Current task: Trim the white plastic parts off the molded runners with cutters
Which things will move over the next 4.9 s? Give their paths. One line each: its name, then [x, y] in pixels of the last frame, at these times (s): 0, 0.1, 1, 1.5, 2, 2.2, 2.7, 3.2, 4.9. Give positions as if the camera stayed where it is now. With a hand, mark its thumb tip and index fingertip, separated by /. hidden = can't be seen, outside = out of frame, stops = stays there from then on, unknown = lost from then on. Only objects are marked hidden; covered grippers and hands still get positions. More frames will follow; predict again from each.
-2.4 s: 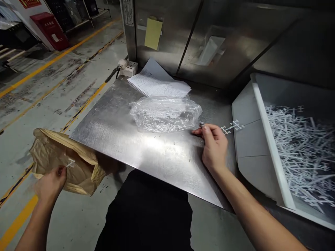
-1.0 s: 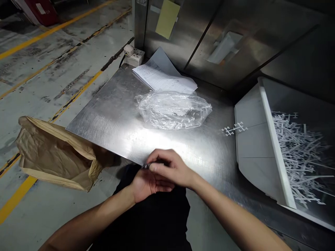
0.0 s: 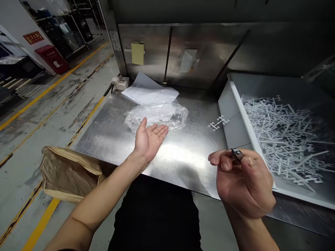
small metal cutters: [236, 155] [227, 155] [198, 151] [162, 132] [163, 132] [166, 133] [169, 138] [171, 143] [126, 185]
left hand: [147, 115]/[157, 122] [145, 117]/[154, 123] [137, 153]/[142, 150] [145, 131]/[147, 123] [144, 127]/[148, 124] [143, 138]/[147, 134] [149, 147]/[153, 140] [156, 124]/[159, 112] [137, 182]/[140, 185]
right hand: [245, 156]/[231, 154] [238, 157]/[226, 156] [202, 153]/[198, 152] [163, 133]/[162, 133] [165, 132]/[165, 132] [168, 133]/[168, 133] [171, 139]/[170, 138] [175, 144]/[171, 144] [128, 180]/[126, 187]

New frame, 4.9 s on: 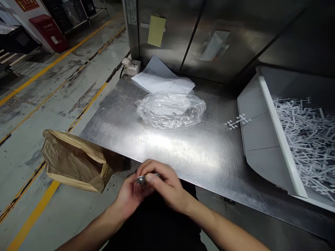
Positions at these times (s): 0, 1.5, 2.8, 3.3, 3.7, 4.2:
small metal cutters: [142, 180] hidden [197, 118] [194, 120] [190, 123] [189, 124]

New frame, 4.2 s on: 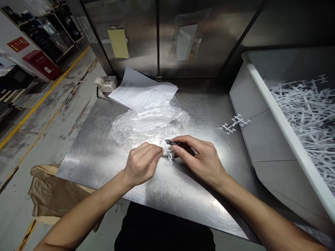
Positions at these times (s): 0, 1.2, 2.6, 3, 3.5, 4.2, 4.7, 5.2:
white plastic runner: [168, 151] [167, 154] [165, 150] [164, 148] stops
left hand: [159, 152]/[165, 154] [163, 153]/[165, 156] [158, 151]/[160, 154] [156, 149]/[159, 155] [155, 148]/[159, 151] [154, 146]/[155, 148] [154, 146]/[155, 149] [155, 147]/[157, 151]
right hand: [172, 146]/[171, 143] [170, 150]/[171, 153] [176, 140]/[176, 144] [175, 144]/[173, 144] [173, 147]/[172, 148] [173, 143]/[174, 148] [171, 147]/[172, 150] [170, 147]/[171, 152]

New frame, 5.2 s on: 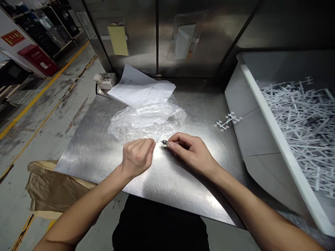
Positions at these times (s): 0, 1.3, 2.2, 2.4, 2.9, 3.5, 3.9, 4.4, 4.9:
small metal cutters: [165, 143] [165, 143] [169, 138] [168, 139] [167, 140] [166, 140] [165, 139] [165, 140] [171, 135]
white plastic runner: [160, 142] [160, 143] [165, 147] [166, 148] [167, 147] [166, 147] [166, 147] [166, 147] [163, 141]
left hand: [153, 142]/[154, 146] [153, 143]/[155, 147] [157, 148]/[162, 149] [158, 149]/[163, 149] [160, 150]/[163, 150] [159, 148]/[160, 150] [159, 148]/[162, 150] [159, 149]/[162, 152] [154, 144]/[157, 148]
right hand: [167, 142]/[168, 147] [165, 139]/[171, 148] [171, 139]/[170, 142] [170, 139]/[169, 142] [168, 139]/[168, 144] [168, 141]/[168, 144] [167, 140]/[167, 144] [166, 139]/[169, 146] [172, 135]/[173, 141]

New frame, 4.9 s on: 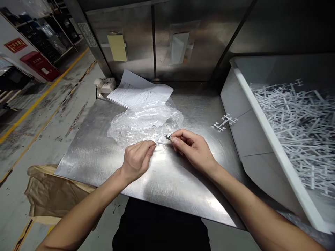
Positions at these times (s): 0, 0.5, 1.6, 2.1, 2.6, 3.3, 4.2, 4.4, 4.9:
small metal cutters: [169, 137] [166, 142] [168, 139] [167, 141] [167, 142] [166, 142] [180, 127] [182, 127] [179, 128]
white plastic runner: [161, 143] [159, 144] [158, 142] [159, 142] [159, 143] [159, 142] [170, 140] [143, 153] hidden
left hand: [152, 146]/[155, 150] [151, 144]/[154, 146] [150, 143]/[151, 146] [151, 144]/[151, 147] [151, 145]/[151, 149] [152, 145]/[151, 150] [157, 148]/[159, 150] [129, 156]/[129, 156] [51, 203]/[50, 201]
right hand: [170, 137]/[171, 143] [168, 142]/[167, 145] [169, 138]/[170, 144] [169, 140]/[168, 145] [168, 142]/[168, 145] [167, 141]/[169, 147] [183, 129]/[182, 132] [185, 129]/[183, 131] [181, 131]/[181, 133]

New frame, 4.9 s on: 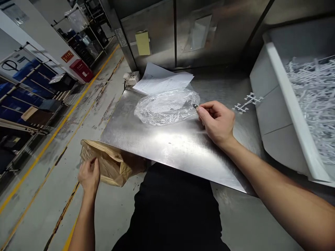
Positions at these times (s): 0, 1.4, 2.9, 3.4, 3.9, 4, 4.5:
small metal cutters: [196, 107] [197, 108] hidden [195, 105] [194, 109] [192, 111] [189, 115]
white plastic runner: hidden hidden outside [185, 114] [188, 120] [186, 121] [185, 122]
left hand: [99, 158]/[98, 158] [160, 107]/[162, 113] outside/[326, 66] [184, 120]/[180, 120] [179, 120]/[183, 122] stops
right hand: [198, 109]/[198, 111] [199, 108]/[199, 112] [193, 101]/[193, 107] [200, 104]/[194, 110] [196, 112]/[192, 113] [196, 114]/[192, 114] [194, 116]/[191, 118]

